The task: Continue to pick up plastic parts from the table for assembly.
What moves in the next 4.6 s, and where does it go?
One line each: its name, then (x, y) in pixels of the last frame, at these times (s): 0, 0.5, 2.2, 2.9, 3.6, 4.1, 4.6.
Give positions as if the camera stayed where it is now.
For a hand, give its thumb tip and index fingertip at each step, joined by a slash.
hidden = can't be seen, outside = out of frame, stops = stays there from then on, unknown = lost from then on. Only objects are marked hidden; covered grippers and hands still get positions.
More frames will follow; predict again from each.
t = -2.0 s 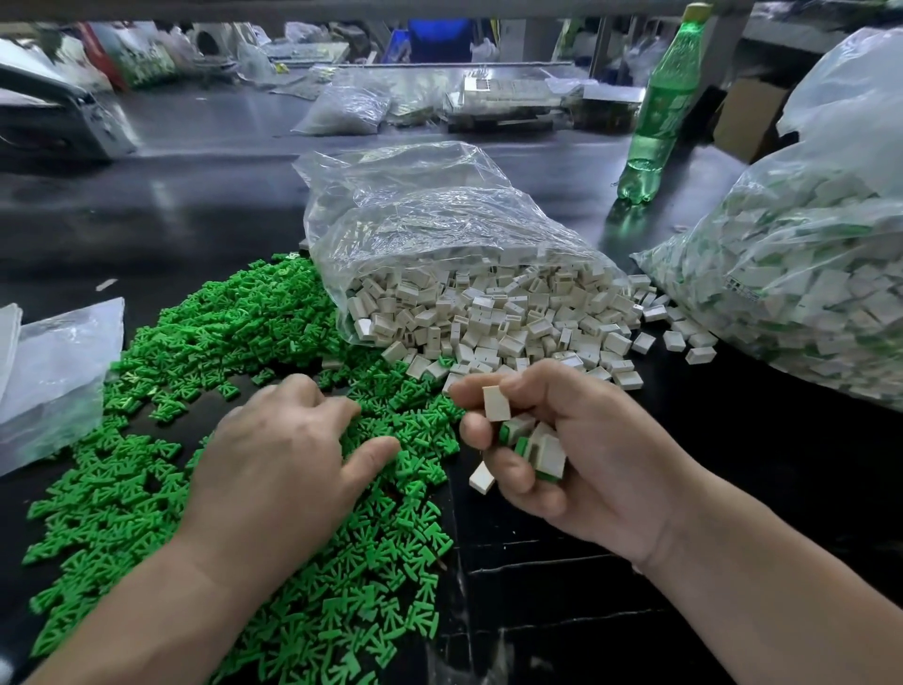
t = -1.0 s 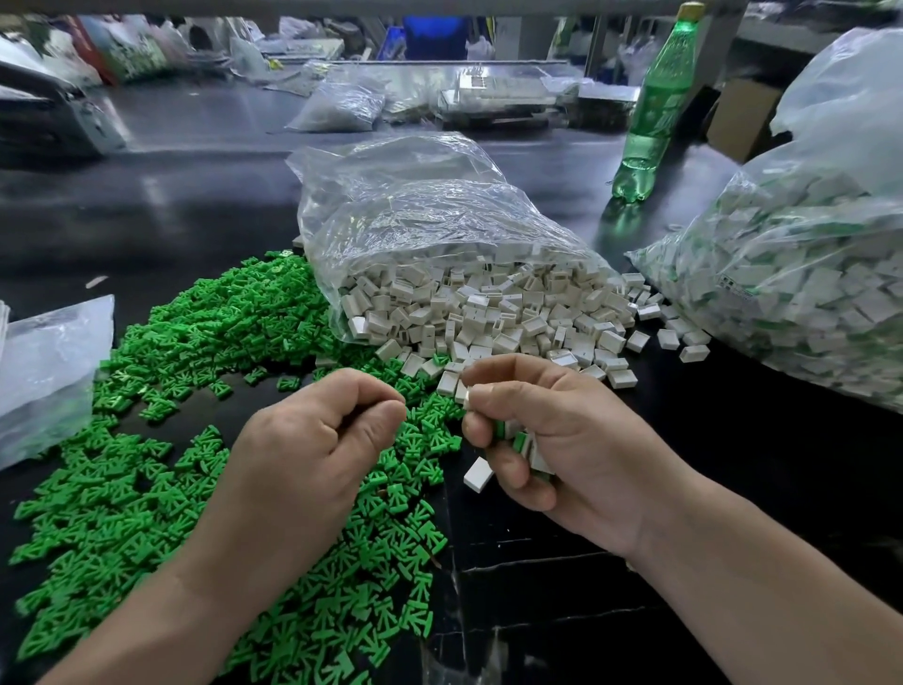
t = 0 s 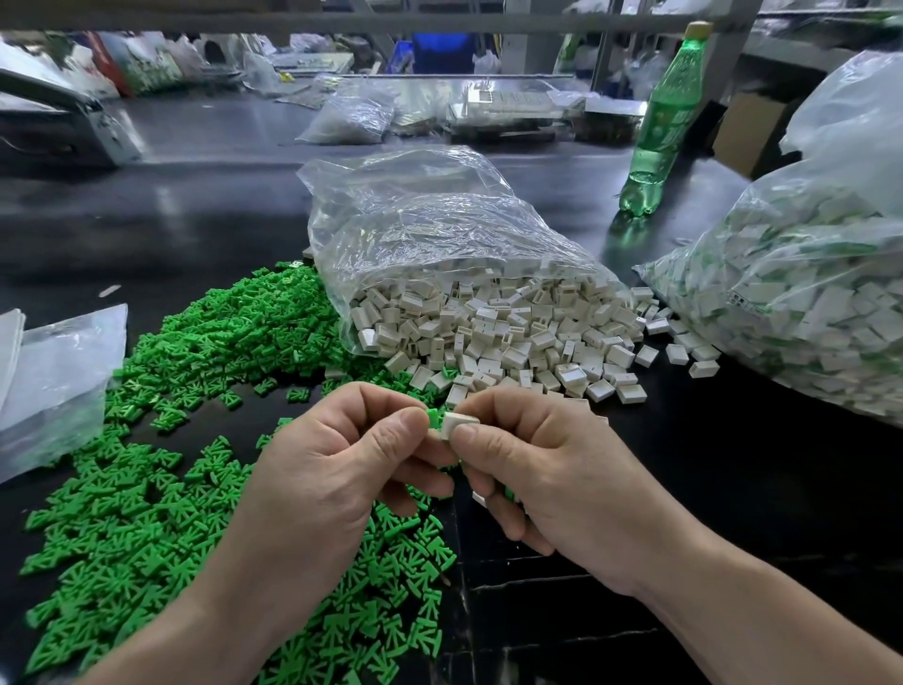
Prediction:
handful of assembled white-and-green parts: (508, 493) (512, 506) (460, 559) (524, 488) (558, 449) (531, 459) (540, 466)
white plastic housing: (459, 424) (449, 439) (385, 491) (489, 438) hidden hidden hidden
green plastic clip: (436, 418) (439, 441) hidden (472, 441) hidden hidden hidden
white plastic housing: (478, 499) hidden hidden hidden (469, 494) (487, 413) (482, 422)
left hand: (418, 417)/(428, 422) (432, 446)/(439, 452) (380, 358)/(462, 452) (483, 463)/(467, 426) (483, 493)/(481, 477) (423, 422)/(380, 371) (427, 449)/(399, 448)
right hand: (451, 427)/(449, 454) (447, 437)/(445, 473) (387, 476)/(403, 519) (467, 405)/(473, 450) (492, 398)/(493, 398) (479, 400)/(474, 423) (471, 406)/(462, 404)

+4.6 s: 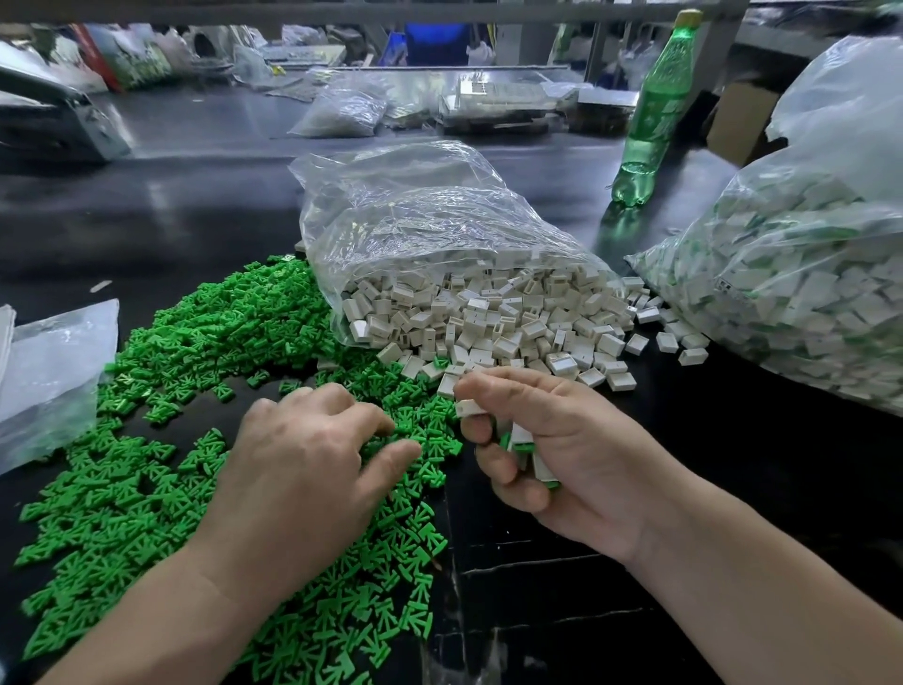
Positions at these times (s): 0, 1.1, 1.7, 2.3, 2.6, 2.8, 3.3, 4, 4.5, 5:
handful of assembled white-and-green parts: (528, 451) (516, 465) (494, 466) (494, 474) (492, 475) (494, 476) (489, 481) (545, 426) (560, 399) (559, 408)
white plastic housing: (470, 408) (449, 410) (439, 415) (434, 422) (428, 419) (434, 433) (475, 412) (529, 384) hidden hidden
green plastic clip: hidden (396, 405) (426, 413) (420, 422) (415, 417) (429, 413) (464, 403) (512, 388) hidden hidden
left hand: (418, 437)/(391, 437) (394, 424)/(404, 392) (411, 413)/(414, 417) (417, 402)/(460, 401) (411, 387)/(458, 397) (439, 431)/(458, 406) (437, 431)/(449, 409) (455, 430)/(459, 364) (454, 465)/(456, 448) (443, 470)/(444, 452)
right hand: (459, 393)/(450, 392) (441, 417)/(448, 414) (434, 412)/(437, 430) (435, 419)/(409, 429) (427, 417)/(418, 440) (434, 418)/(424, 437) (422, 418)/(413, 441) (513, 373)/(506, 371) (529, 322)/(530, 356) (511, 348)/(508, 355)

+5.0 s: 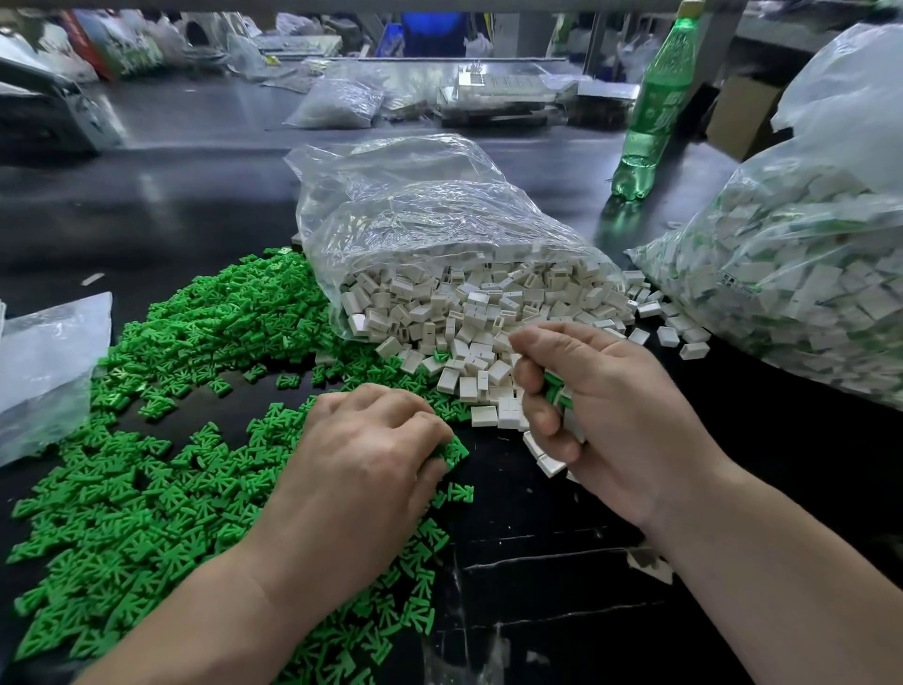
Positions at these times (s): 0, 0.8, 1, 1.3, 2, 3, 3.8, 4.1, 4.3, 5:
handful of assembled white-and-green parts: (562, 403) hidden hidden hidden hidden (533, 441) (519, 462) (515, 459) (514, 464) (501, 476)
white plastic housing: hidden (528, 439) (526, 428) (522, 440) (511, 469) (486, 396) (452, 412) (452, 406) (448, 407) (441, 427)
green plastic clip: hidden hidden hidden hidden (439, 423) (438, 399) (436, 413) (438, 409) (434, 410) (475, 384)
left hand: (443, 465)/(444, 447) (466, 482)/(447, 430) (456, 477)/(426, 468) (448, 438)/(433, 459) (428, 422)/(432, 403) (416, 410)/(431, 395) (425, 392)/(446, 386) (429, 395)/(473, 373) (427, 393)/(472, 376) (446, 423)/(463, 400)
right hand: (513, 341)/(510, 349) (509, 444)/(523, 433) (510, 440)/(537, 438) (521, 428)/(537, 440) (512, 459)/(480, 445) (466, 379)/(483, 395) (449, 404)/(453, 434) (460, 400)/(453, 439) (453, 398)/(455, 438) (439, 413)/(412, 431)

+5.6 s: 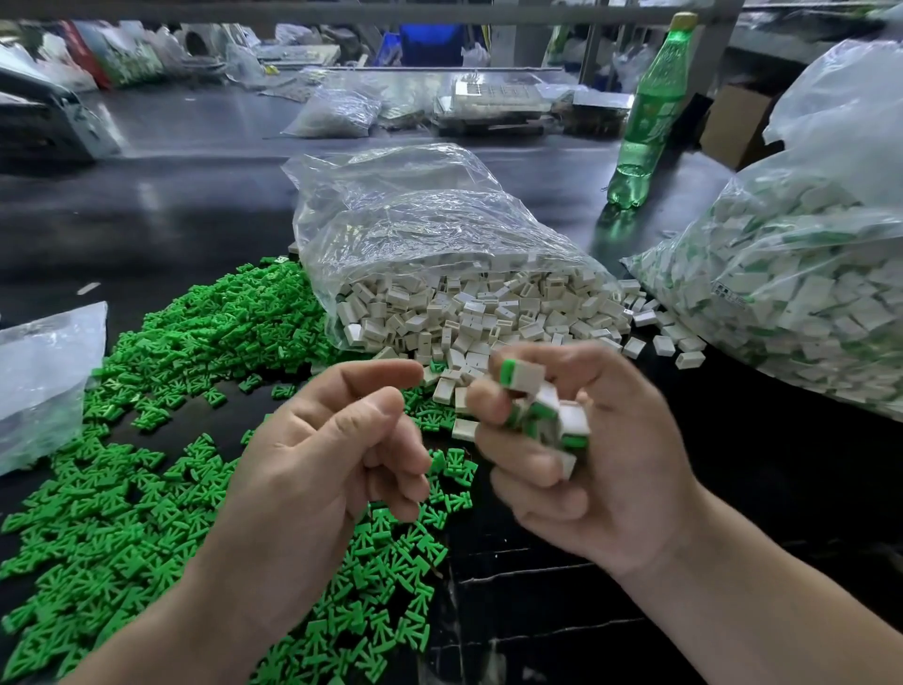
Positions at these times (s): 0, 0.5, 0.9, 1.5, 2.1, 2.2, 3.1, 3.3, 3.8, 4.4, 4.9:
handful of assembled white-and-green parts: (552, 422) hidden hidden hidden (519, 480) (518, 485) (517, 458) (514, 451) (512, 455) (505, 470) (501, 476)
white plastic housing: hidden (503, 447) (494, 444) (496, 440) (444, 428) (439, 435) (458, 396) (460, 389) (457, 401) (440, 416) (438, 425)
green plastic clip: hidden hidden hidden hidden hidden hidden hidden hidden hidden (413, 409) (425, 427)
left hand: (409, 406)/(425, 377) (430, 449)/(447, 423) (447, 462)/(464, 442) (452, 451)/(458, 443) (483, 472)/(456, 419) (482, 474)/(458, 428) (408, 420)/(377, 374) (400, 451)/(360, 427) (397, 417)/(393, 430) (408, 420)/(419, 390) (423, 436)/(428, 424)
right hand: (517, 365)/(504, 397) (521, 402)/(509, 406) (486, 450)/(487, 437) (486, 429)/(492, 424) (440, 431)/(451, 457) (438, 441)/(450, 469) (448, 413)/(446, 413) (456, 398)/(445, 404) (453, 406)/(456, 420) (437, 416)/(440, 437) (443, 421)/(439, 446)

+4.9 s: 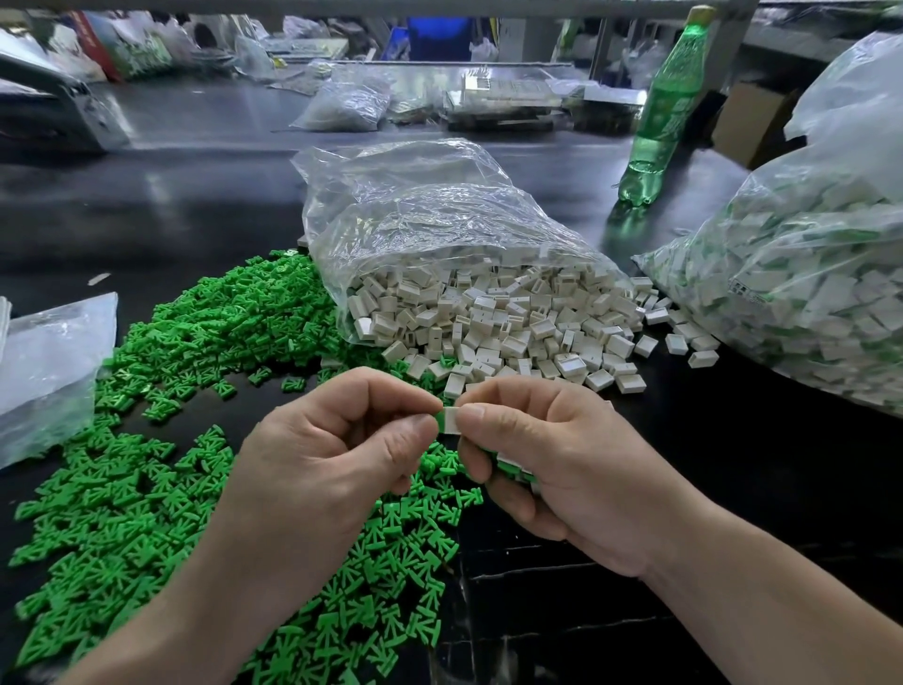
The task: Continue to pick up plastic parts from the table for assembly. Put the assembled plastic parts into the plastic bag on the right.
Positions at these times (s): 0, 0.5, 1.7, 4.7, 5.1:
left hand: (437, 430)/(442, 418) (444, 420)/(483, 393) (415, 390)/(470, 397) (483, 473)/(479, 447) (501, 513)/(425, 340)
right hand: (457, 416)/(452, 440) (460, 420)/(449, 452) (456, 408)/(428, 429) outside (797, 170)/(773, 144)

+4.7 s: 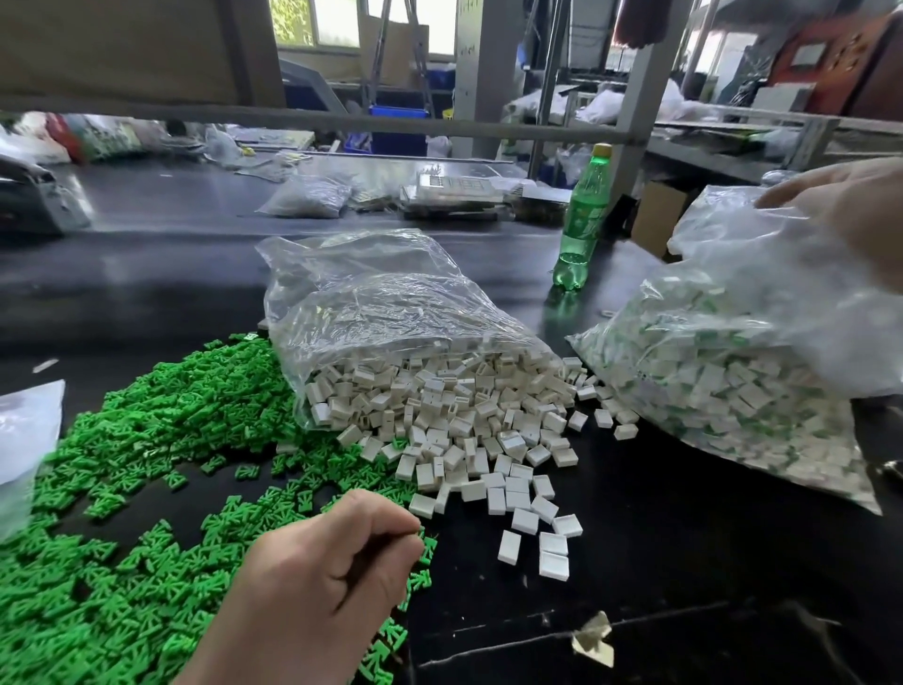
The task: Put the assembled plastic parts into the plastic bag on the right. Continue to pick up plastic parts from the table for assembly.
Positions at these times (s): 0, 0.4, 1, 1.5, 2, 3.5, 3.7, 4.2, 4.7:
white plastic housing: hidden hidden hidden hidden (433, 499) (402, 517) (412, 503) stops
green plastic clip: hidden hidden hidden hidden (362, 509) (376, 483) (383, 490) (394, 502) (394, 503)
left hand: (424, 561)/(422, 535) (442, 598)/(376, 432) (416, 558)/(379, 446) (368, 516)/(378, 493) (366, 512)/(398, 477) (374, 502)/(384, 472) (384, 501)/(378, 482) (375, 509)/(382, 495) (384, 514)/(389, 502)
right hand: (788, 213)/(755, 219) (646, 309)/(633, 285) (415, 523)/(428, 447) (417, 500)/(442, 442) (433, 485)/(443, 489) (385, 541)/(386, 497) (398, 522)/(395, 503) (404, 514)/(386, 498) (403, 513)/(386, 518)

